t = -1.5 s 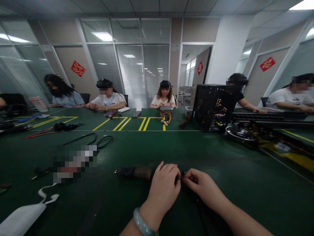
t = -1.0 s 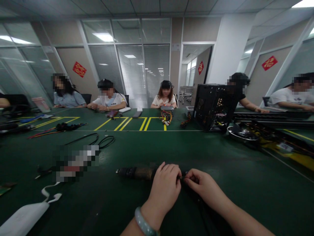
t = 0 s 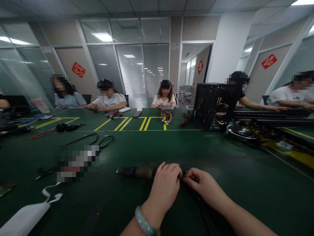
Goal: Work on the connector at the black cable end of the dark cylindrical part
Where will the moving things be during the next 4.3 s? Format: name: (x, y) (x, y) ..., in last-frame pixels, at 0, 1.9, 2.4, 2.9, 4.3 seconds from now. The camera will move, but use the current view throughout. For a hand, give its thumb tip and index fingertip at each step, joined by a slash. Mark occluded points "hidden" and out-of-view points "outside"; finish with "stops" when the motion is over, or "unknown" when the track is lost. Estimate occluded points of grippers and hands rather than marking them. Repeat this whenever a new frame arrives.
dark cylindrical electric screwdriver with black cable: (150, 173) hidden hidden (304, 181) (157, 171)
left hand: (178, 178)/(183, 177) (185, 183)/(187, 172) (186, 184)/(187, 172) (187, 182)/(187, 171) (185, 174)/(185, 162)

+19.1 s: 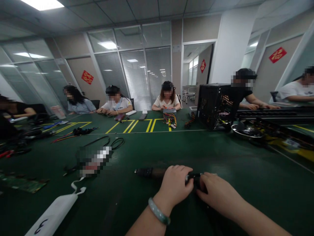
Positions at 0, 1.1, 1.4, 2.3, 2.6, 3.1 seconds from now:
left hand: (193, 179)/(194, 171) (186, 180)/(188, 171) (187, 183)/(188, 176) (189, 179)/(190, 176) (190, 179)/(191, 177) (189, 179)/(192, 179)
right hand: (201, 189)/(204, 190) (195, 175)/(194, 176) (199, 180)/(199, 180) (201, 181)/(201, 182) (198, 181)/(197, 181) (196, 180)/(195, 181)

